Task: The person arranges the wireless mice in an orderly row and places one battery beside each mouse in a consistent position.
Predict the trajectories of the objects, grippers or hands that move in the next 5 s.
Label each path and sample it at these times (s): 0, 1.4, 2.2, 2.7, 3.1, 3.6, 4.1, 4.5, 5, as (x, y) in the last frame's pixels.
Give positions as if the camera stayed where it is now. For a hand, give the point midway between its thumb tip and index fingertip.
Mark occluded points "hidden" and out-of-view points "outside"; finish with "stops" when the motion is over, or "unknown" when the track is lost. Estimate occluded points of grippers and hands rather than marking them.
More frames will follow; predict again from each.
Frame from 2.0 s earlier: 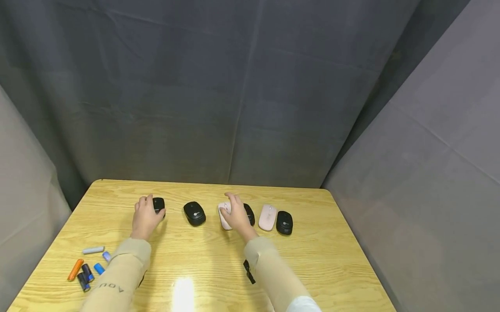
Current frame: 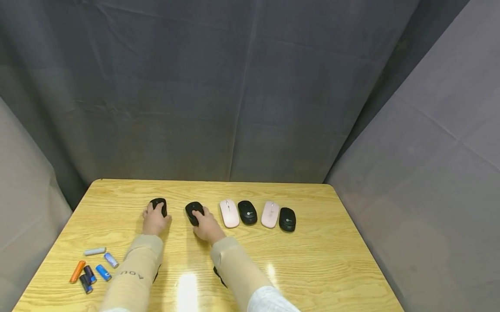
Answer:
black wireless mouse: (158, 208) (160, 213) (155, 235) (152, 241) stops
black wireless mouse: (195, 213) (199, 216) (207, 230) (209, 237) stops
left hand: (176, 208) (177, 213) (172, 236) (168, 239) (169, 238) (170, 239) (169, 238) (171, 235) (205, 218)
right hand: (202, 217) (206, 215) (212, 230) (214, 234) (214, 234) (214, 234) (214, 235) (217, 231) (240, 214)

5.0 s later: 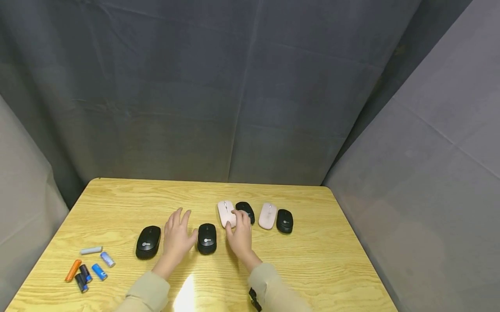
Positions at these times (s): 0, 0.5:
left hand: (202, 218) (229, 210)
right hand: (238, 215) (252, 208)

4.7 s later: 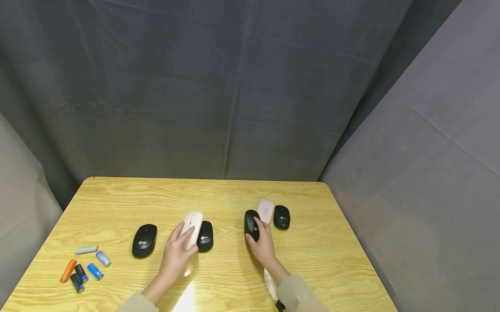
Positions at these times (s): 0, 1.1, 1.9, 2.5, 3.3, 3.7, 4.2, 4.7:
pale pink wireless mouse: (191, 231) (139, 279) (131, 281) stops
left hand: (203, 235) (154, 282) (149, 283) (148, 283) (164, 269) (204, 243) (240, 221) (262, 216)
right hand: (258, 223) (254, 231) (253, 230) (253, 230) (263, 221) (277, 218) (285, 217) (286, 216)

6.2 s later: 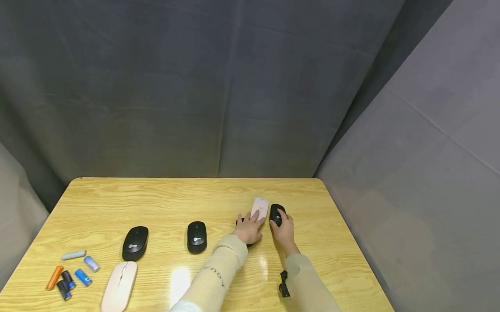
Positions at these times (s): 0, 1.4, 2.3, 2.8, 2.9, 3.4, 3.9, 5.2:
pale pink wireless mouse: (259, 211) (264, 215) (267, 227) (269, 229) (270, 231) (272, 236) (271, 244) (204, 261)
black wireless mouse: (277, 216) (285, 220) (287, 221) (289, 222) (289, 222) (289, 223) (289, 223) (266, 237)
left hand: (270, 224) (277, 230) (280, 233) (283, 237) (283, 239) (284, 239) (283, 239) (218, 265)

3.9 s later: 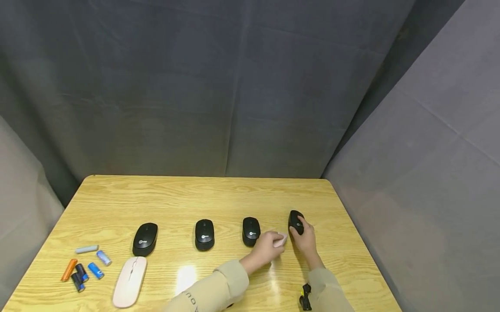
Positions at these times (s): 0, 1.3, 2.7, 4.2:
pale pink wireless mouse: (277, 244) (211, 258) (202, 268) (203, 269)
black wireless mouse: (296, 223) (273, 237) (258, 260) (254, 264)
left hand: (290, 239) (225, 262) (219, 270) (221, 271)
right hand: (301, 219) (276, 234) (260, 258) (255, 263)

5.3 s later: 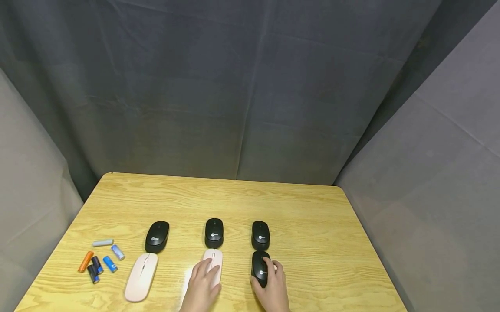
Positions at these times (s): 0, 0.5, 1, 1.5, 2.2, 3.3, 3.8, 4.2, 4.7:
light gray battery: (102, 243) (102, 243) (102, 243) (102, 243) (102, 243) (105, 240) (105, 239) (107, 235) (124, 226)
left hand: (227, 272) (199, 250) (146, 231) (120, 232) (118, 238) (121, 238) (121, 236) (123, 232) (139, 223)
right hand: (265, 264) (259, 250) (231, 235) (202, 224) (184, 227) (168, 235) stops

